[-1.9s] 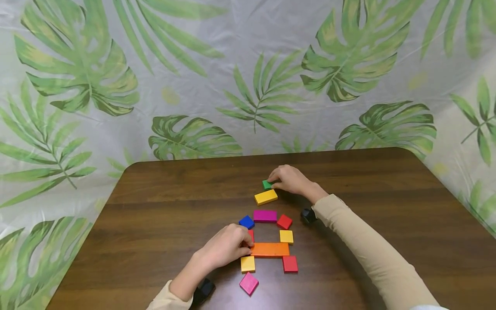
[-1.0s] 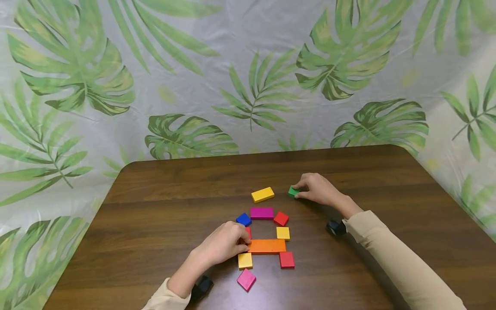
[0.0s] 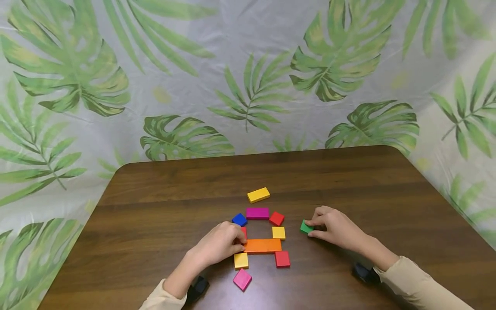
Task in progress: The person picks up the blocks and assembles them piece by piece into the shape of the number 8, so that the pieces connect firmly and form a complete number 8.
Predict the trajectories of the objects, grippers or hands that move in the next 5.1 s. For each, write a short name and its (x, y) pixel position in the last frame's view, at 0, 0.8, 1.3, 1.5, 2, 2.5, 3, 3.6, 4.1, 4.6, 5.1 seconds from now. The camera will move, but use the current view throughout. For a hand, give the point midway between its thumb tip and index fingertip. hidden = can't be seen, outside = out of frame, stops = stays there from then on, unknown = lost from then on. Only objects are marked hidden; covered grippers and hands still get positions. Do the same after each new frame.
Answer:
green square block: (307, 226) (299, 268) (292, 279) (288, 280) (284, 277) stops
right hand: (309, 229) (303, 271) (298, 277) (294, 276) (290, 274) (289, 274) (289, 274) (289, 272) (284, 236) (274, 196) (267, 191)

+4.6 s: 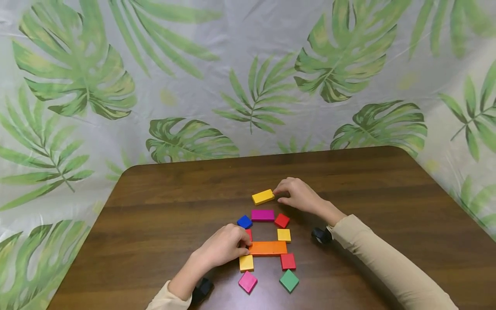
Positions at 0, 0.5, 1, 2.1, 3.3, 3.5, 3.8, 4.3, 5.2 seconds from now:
yellow rectangular block: (263, 197) (262, 197) (264, 197) (302, 208) (326, 253) (327, 268) (324, 287) (312, 308) outside
right hand: (278, 198) (272, 193) (274, 194) (312, 207) (337, 256) (339, 270) (336, 288) (323, 307) outside

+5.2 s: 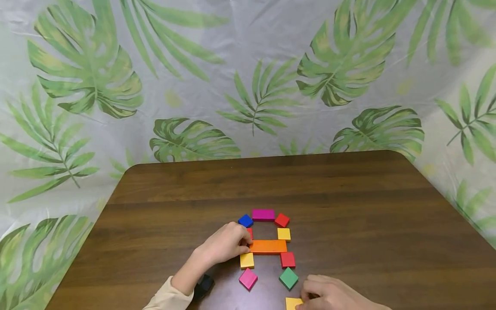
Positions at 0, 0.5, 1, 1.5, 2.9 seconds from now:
yellow rectangular block: (296, 305) (292, 304) (277, 297) (270, 294) hidden
right hand: outside (294, 308) (284, 304) (276, 300) unknown

